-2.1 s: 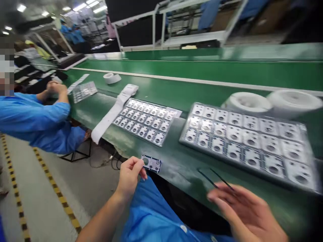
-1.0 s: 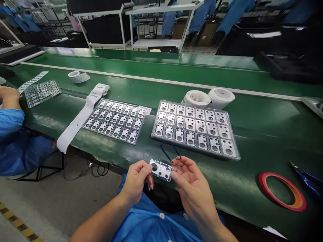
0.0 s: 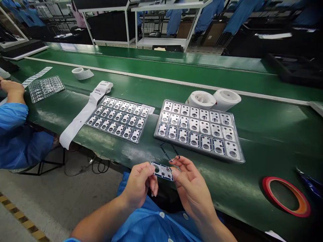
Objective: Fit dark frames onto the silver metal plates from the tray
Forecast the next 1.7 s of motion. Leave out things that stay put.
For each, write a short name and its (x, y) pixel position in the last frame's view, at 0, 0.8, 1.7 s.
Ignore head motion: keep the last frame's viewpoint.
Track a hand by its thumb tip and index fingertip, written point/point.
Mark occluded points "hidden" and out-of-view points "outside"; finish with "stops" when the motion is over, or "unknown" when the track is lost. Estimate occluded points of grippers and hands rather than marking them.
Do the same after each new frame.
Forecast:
silver metal plate with dark border and blue back: (162, 171) (191, 161) (234, 120)
thin dark rectangular frame: (170, 151) (205, 132) (195, 165)
left hand: (155, 166)/(153, 180) (188, 166)/(183, 163) (238, 123)/(218, 125)
right hand: (174, 169)/(177, 158) (195, 163)/(217, 147) (199, 178)/(202, 169)

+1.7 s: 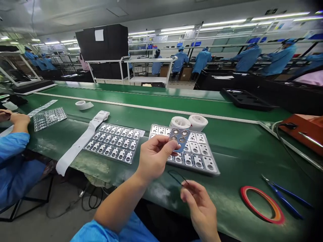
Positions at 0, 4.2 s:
silver metal plate with dark border and blue back: (179, 140) (59, 140)
thin dark rectangular frame: (178, 179) (154, 190)
left hand: (178, 141)/(175, 143) (107, 123)/(106, 121)
right hand: (182, 190)/(184, 182) (162, 191)/(159, 187)

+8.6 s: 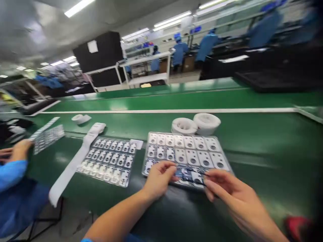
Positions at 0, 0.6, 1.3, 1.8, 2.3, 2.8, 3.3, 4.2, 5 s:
thin dark rectangular frame: (191, 172) (191, 180) (192, 183) stops
silver metal plate with camera holes: (183, 177) (190, 184) (192, 186) stops
left hand: (182, 168)/(179, 168) (184, 180)/(187, 175) (185, 185)/(190, 177) stops
right hand: (208, 184)/(207, 182) (201, 186)/(200, 184) (201, 190)/(201, 187) stops

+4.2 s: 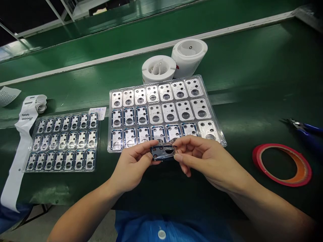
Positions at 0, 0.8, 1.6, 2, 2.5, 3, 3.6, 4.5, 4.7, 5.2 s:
thin dark rectangular frame: (164, 151) (164, 151) (164, 151) (164, 152) (164, 152) (164, 153) (164, 154) (160, 147) (156, 142) (170, 154)
silver metal plate with camera holes: (164, 153) (163, 153) (163, 154) (163, 154) (163, 154) (164, 155) (164, 157) (160, 149) (156, 144) (170, 155)
left hand: (156, 153)/(160, 142) (155, 153)/(160, 142) (156, 150)/(160, 143) (156, 149)/(160, 143) (155, 149)/(161, 143) (156, 149)/(160, 146) (160, 150)/(163, 150) (156, 148)/(159, 141) (150, 146)/(152, 136) (156, 154)/(166, 148)
right hand: (172, 155)/(172, 149) (172, 156)/(172, 150) (172, 154)/(172, 151) (172, 151)/(172, 151) (173, 151)/(172, 153) (172, 152)/(172, 154) (172, 152)/(170, 155) (178, 157)/(169, 138) (187, 161)/(183, 140) (160, 166)/(167, 182)

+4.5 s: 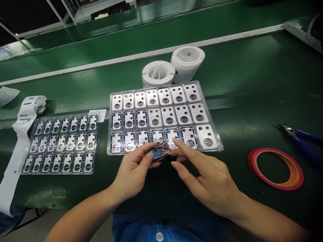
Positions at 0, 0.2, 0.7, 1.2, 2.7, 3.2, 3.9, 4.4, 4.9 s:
thin dark rectangular frame: (159, 151) (156, 145) (169, 158) (168, 160) (167, 161) (169, 164) (164, 164) (160, 162) (162, 165)
silver metal plate with camera holes: (159, 153) (156, 147) (169, 158) (168, 161) (167, 162) (169, 165) (164, 165) (160, 164) (163, 168)
left hand: (155, 151)/(159, 144) (149, 149)/(152, 139) (156, 157)/(166, 151) (168, 166)/(164, 177) (167, 164)/(167, 171) (165, 165)/(166, 180) (164, 164)/(164, 171) (159, 166)/(161, 172) (163, 170)/(166, 175)
right hand: (177, 161)/(168, 141) (186, 165)/(183, 144) (159, 169)/(166, 185) (171, 163)/(183, 181) (177, 161)/(182, 175) (176, 160)/(186, 176) (179, 160)/(172, 158) (175, 164)/(165, 151) (174, 160)/(170, 162)

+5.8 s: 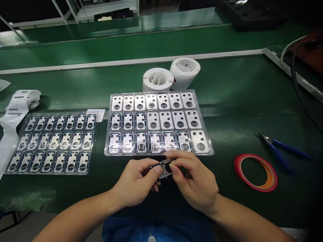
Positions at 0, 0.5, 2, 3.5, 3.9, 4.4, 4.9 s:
thin dark rectangular frame: (161, 169) (162, 169) (163, 176) (158, 175) (164, 163) (166, 159) (168, 159)
silver metal plate with camera holes: (162, 170) (163, 172) (163, 177) (157, 177) (164, 164) (165, 160) (168, 160)
left hand: (163, 166)/(166, 172) (162, 169)/(164, 180) (160, 168)/(164, 179) (158, 161)/(158, 180) (164, 167)/(160, 185) (163, 171)/(160, 181) (163, 169)/(158, 181)
right hand: (173, 166)/(170, 165) (174, 163)/(171, 165) (169, 164)/(170, 176) (160, 174)/(174, 183) (166, 167)/(174, 184) (169, 161)/(170, 181) (169, 159)/(177, 183)

